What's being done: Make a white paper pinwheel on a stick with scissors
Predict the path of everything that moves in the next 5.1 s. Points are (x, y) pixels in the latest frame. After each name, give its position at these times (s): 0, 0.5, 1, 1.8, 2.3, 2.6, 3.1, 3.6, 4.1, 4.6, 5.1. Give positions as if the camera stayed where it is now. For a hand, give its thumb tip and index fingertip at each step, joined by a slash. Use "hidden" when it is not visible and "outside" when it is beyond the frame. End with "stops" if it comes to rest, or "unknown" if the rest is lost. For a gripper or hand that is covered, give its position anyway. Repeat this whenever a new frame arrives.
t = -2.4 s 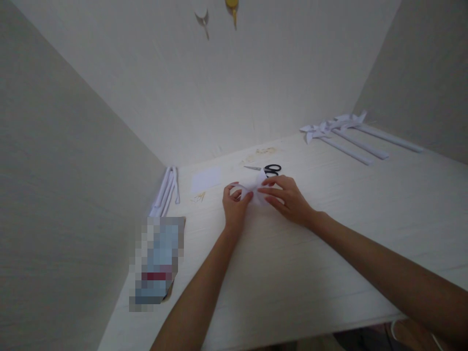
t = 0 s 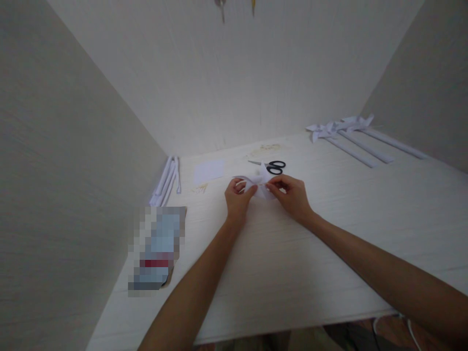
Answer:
left hand: (258, 186)/(248, 182) (257, 186)/(247, 180) (258, 186)/(247, 176) (257, 187)/(244, 176) stops

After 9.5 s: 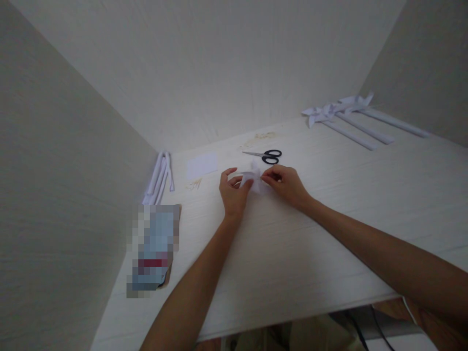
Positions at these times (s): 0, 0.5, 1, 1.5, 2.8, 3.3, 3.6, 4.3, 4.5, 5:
left hand: (253, 180)/(237, 170) (254, 185)/(241, 169) (253, 181)/(245, 172) (255, 181)/(253, 176) (252, 182)/(237, 159) (250, 184)/(254, 180) stops

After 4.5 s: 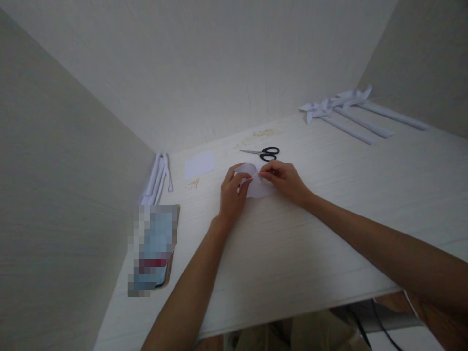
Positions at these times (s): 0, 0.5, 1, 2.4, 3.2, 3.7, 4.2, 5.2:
white paper pinwheel head: (255, 180) (255, 182) (255, 182) (258, 169) (254, 170) (255, 176) (258, 178) (259, 181)
right hand: (261, 174)/(261, 176) (260, 176)/(260, 178) (259, 179)/(260, 179) (267, 165)/(270, 165) (260, 173)/(264, 172) (260, 174)/(259, 174) (264, 168)/(263, 172) (264, 171)/(264, 175)

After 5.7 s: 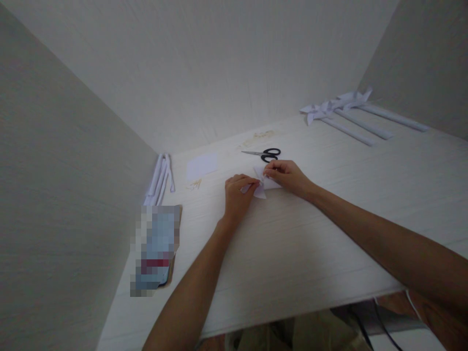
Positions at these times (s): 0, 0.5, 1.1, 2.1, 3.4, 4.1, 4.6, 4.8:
left hand: (257, 183)/(260, 184) (258, 183)/(260, 184) (260, 183)/(261, 184) (258, 182)/(261, 183) (256, 181)/(251, 173) (255, 179)/(250, 173) (231, 169)/(237, 167) (232, 168)/(245, 169)
right hand: (265, 172)/(266, 177) (265, 172)/(267, 176) (266, 172)/(266, 178) (265, 172)/(267, 177) (263, 174)/(265, 179) (264, 173)/(265, 177) (268, 167)/(267, 170) (271, 164)/(270, 167)

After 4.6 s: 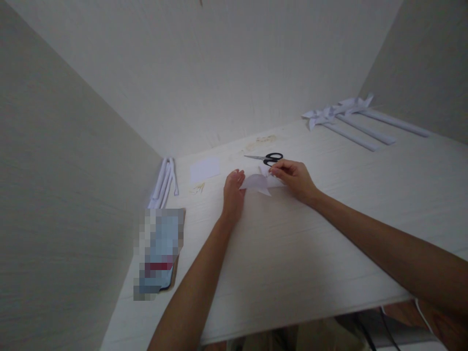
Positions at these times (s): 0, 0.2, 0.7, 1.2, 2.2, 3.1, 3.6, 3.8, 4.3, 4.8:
white paper pinwheel head: (263, 180) (265, 177) (262, 176) (261, 174) (263, 176) (264, 174) (263, 170) (264, 168) (261, 174) (260, 176)
left hand: (235, 173)/(240, 171) (235, 172)/(249, 173) (263, 186)/(262, 179) (261, 184)/(258, 177) (263, 180)/(264, 177) (262, 182)/(272, 178) (265, 184)/(266, 171) (263, 183)/(266, 169) (255, 177)/(258, 183) (251, 177)/(257, 185)

